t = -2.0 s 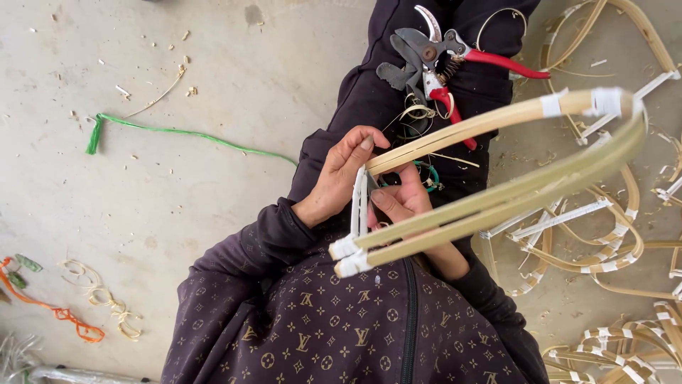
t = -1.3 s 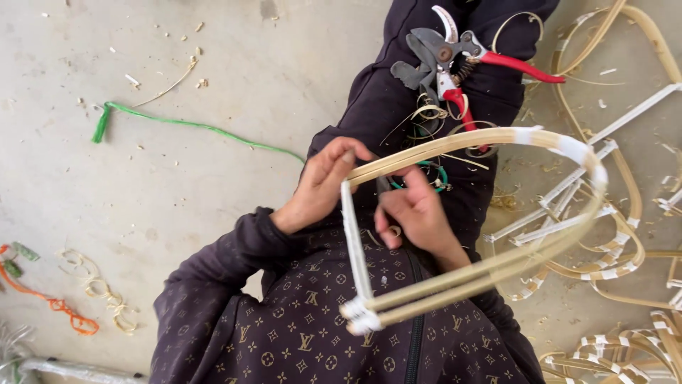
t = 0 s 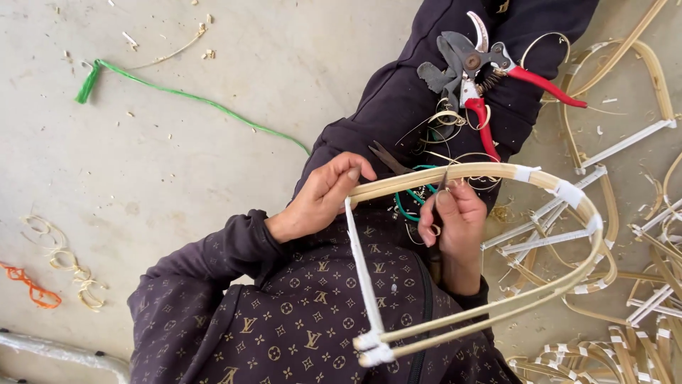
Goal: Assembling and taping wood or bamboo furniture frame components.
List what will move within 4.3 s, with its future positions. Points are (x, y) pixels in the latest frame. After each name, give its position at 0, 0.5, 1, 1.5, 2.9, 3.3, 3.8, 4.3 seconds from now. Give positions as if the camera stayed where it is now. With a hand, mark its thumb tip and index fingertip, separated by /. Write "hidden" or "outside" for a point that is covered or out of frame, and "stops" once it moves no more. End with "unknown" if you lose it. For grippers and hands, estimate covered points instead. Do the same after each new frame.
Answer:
D-shaped bamboo frame with white tape: (474, 251) (475, 267) (474, 261) (500, 258) (489, 248) (416, 259) (443, 274) (396, 279)
knife with wooden handle: (442, 187) (442, 188) (443, 190) (402, 195) (390, 199) (417, 195) (385, 209) (398, 215)
left hand: (357, 172)/(371, 178) (357, 175)/(371, 180) (373, 180)/(390, 184) (396, 175)/(417, 172) (394, 169)/(415, 174) (344, 185)/(365, 191) (366, 184)/(387, 191) (324, 198)/(345, 204)
right hand: (444, 192)/(437, 184) (426, 200)/(416, 211) (442, 198)/(446, 170) (403, 205)/(405, 181) (393, 205)/(397, 172) (422, 199)/(419, 190) (390, 212)/(386, 195) (404, 207)/(398, 195)

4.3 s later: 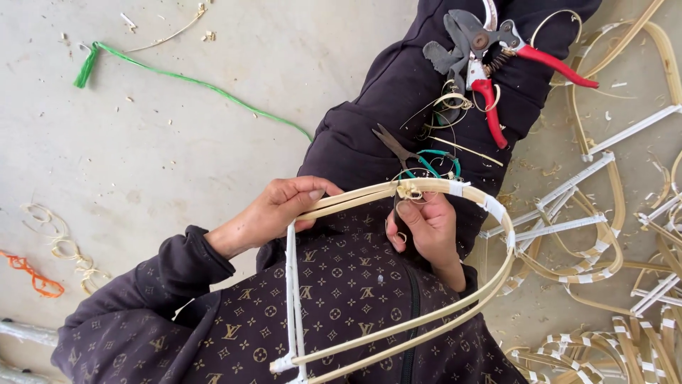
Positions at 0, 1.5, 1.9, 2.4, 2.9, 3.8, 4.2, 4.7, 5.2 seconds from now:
D-shaped bamboo frame with white tape: (394, 277) (374, 286) (388, 278) (362, 290) (350, 299) (366, 291) (363, 297) (394, 218) (335, 69)
knife with wooden handle: (397, 211) hidden (388, 192) (369, 202) (366, 215) (379, 198) (404, 170) (447, 120) (514, 43)
left hand: (321, 193)/(343, 200) (335, 207)/(362, 194) (357, 192)/(385, 176) (333, 209)/(362, 190) (320, 229)/(346, 204) (336, 215)/(362, 190) (337, 224)/(361, 202) (389, 194)/(409, 178) (417, 114)/(449, 88)
right hand: (404, 203)/(398, 190) (393, 201)/(383, 197) (389, 199)/(387, 177) (371, 206)/(370, 200) (367, 217)/(368, 210) (378, 204)/(384, 198) (390, 215)/(383, 224) (417, 201)/(449, 162) (469, 85)/(497, 36)

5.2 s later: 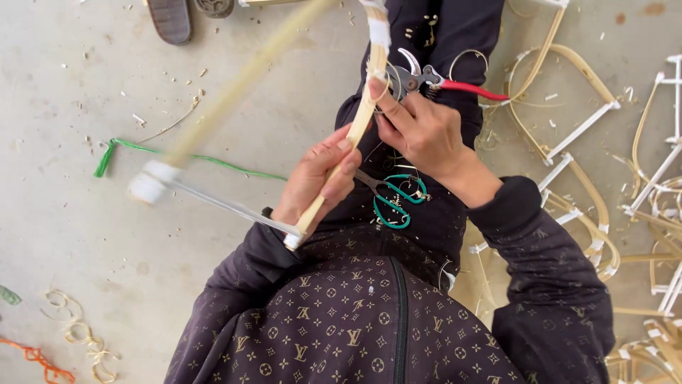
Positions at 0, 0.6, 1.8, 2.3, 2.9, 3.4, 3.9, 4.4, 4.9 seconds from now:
D-shaped bamboo frame with white tape: (282, 123) (284, 134) (381, 201) (383, 208) (394, 212) (388, 194) (377, 170) (392, 194) (406, 229)
knife with wooden handle: (392, 83) (425, 147) (371, 161) (404, 213) (415, 218) (384, 153) (425, 222) (413, 237) (380, 181)
left hand: (345, 140)/(366, 120) (319, 140)/(333, 124) (355, 147)/(369, 142) (357, 153)/(370, 148) (359, 154)/(373, 149) (357, 154)/(370, 149) (357, 165)/(374, 158) (362, 168)/(376, 165) (354, 178)/(365, 179)
right hand: (379, 115)/(373, 81) (390, 80)/(384, 42) (370, 163)/(368, 134) (373, 167)/(365, 140) (380, 162)/(374, 137) (377, 160)/(371, 146) (390, 163)/(383, 160) (375, 182)/(374, 156) (377, 185)/(365, 176)

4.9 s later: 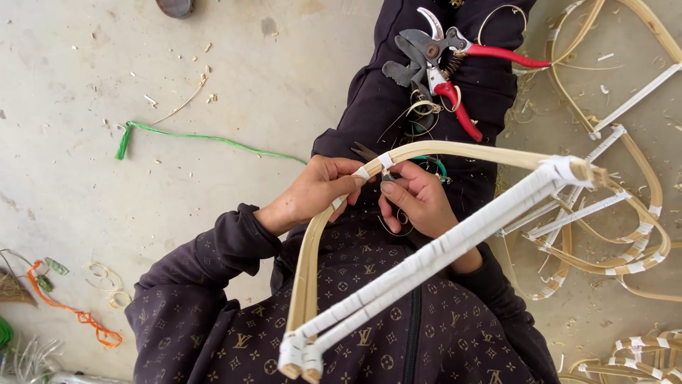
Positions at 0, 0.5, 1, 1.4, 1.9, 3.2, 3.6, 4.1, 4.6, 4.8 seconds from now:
D-shaped bamboo frame with white tape: (416, 235) (410, 247) (420, 237) (421, 238) (402, 208) (285, 25) outside (489, 111) (543, 103) (565, 119)
knife with wooden handle: (389, 181) (383, 182) (401, 225) (399, 222) (407, 235) (385, 131) (400, 175) (396, 203) stops
left hand: (360, 179)/(374, 178) (356, 182)/(371, 181) (358, 177)/(373, 175) (358, 176)/(373, 171) (358, 181)/(371, 177) (348, 124)/(370, 102) (272, 52)/(256, 26) (349, 150)/(351, 142) (377, 188)/(396, 121) (406, 210)/(440, 175)
right hand: (385, 186)/(374, 176) (381, 191)/(374, 178) (381, 185)/(375, 168) (382, 185)/(369, 174) (375, 191)/(366, 172) (367, 136)/(372, 99) (355, 185)/(368, 107) (478, 83)/(444, 75) (509, 93)/(483, 93) (542, 81)/(513, 86)

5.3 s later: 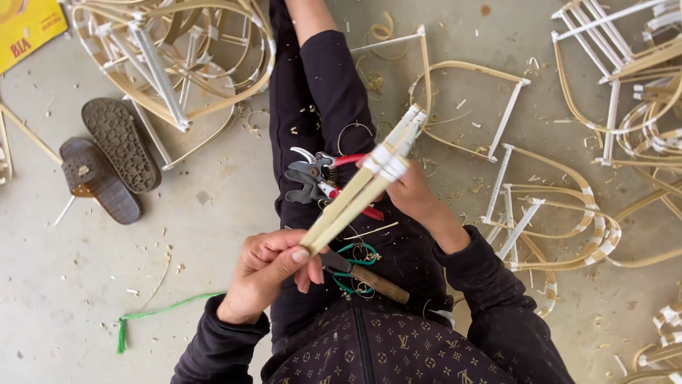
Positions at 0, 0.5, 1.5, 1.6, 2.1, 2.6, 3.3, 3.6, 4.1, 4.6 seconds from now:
D-shaped bamboo frame with white tape: (362, 183) outside hidden hidden hidden hidden hidden hidden hidden hidden
D-shaped bamboo frame with white tape: (400, 69) (400, 69) (367, 155) (308, 192) (271, 262) (260, 284) (285, 310) (291, 305) (285, 309) (280, 318)
red-handled pruning shears: (328, 176) (328, 176) (328, 176) (328, 176) (316, 166) (336, 152) (386, 180) (341, 199) (358, 200) (338, 225)
left hand: (302, 249)/(323, 245) (25, 62)/(47, 10) (308, 157)/(309, 120) (303, 151)/(296, 113) (266, 183)/(274, 160) (256, 213)/(267, 190) (289, 215)/(304, 197) (297, 214)/(308, 198) (292, 218)/(303, 200) (311, 235)/(329, 220)
right hand: (372, 165)/(365, 165) (435, 120)/(435, 114) (379, 174)/(375, 165) (349, 197)/(344, 187) (323, 197)/(315, 148) (337, 179)/(328, 125) (362, 184)/(366, 158) (357, 191)/(337, 167) (355, 213)/(344, 171) (347, 235)/(317, 196)

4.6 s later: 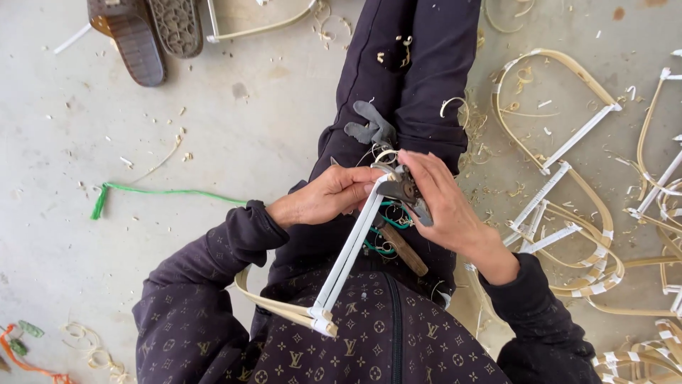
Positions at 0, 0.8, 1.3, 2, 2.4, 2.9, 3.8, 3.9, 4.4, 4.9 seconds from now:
D-shaped bamboo frame with white tape: (314, 261) (317, 160) (363, 223) (330, 268) (326, 270) (325, 274) (320, 178) (291, 174) (347, 121) (364, 171)
red-handled pruning shears: (407, 190) (456, 126) (430, 126) (601, 173) (433, 182) (407, 197) (402, 91) (386, 82) (376, 81) (376, 81)
left hand: (372, 190)/(395, 181) (261, 91)/(268, 52) (355, 171)/(366, 130) (373, 172)/(392, 154) (366, 182)/(385, 164) (374, 196)/(394, 178) (290, 107)/(303, 84) (296, 106)/(311, 89) (257, 105)/(233, 62) (287, 125)/(294, 82)
right hand: (408, 204)/(404, 152) (420, 147)/(427, 129) (380, 158)/(387, 143) (528, 152)/(577, 115) (430, 189)/(441, 148) (403, 205)/(403, 156) (395, 130)/(424, 53) (390, 130)/(411, 77) (398, 152)/(399, 125) (398, 163)/(383, 146)

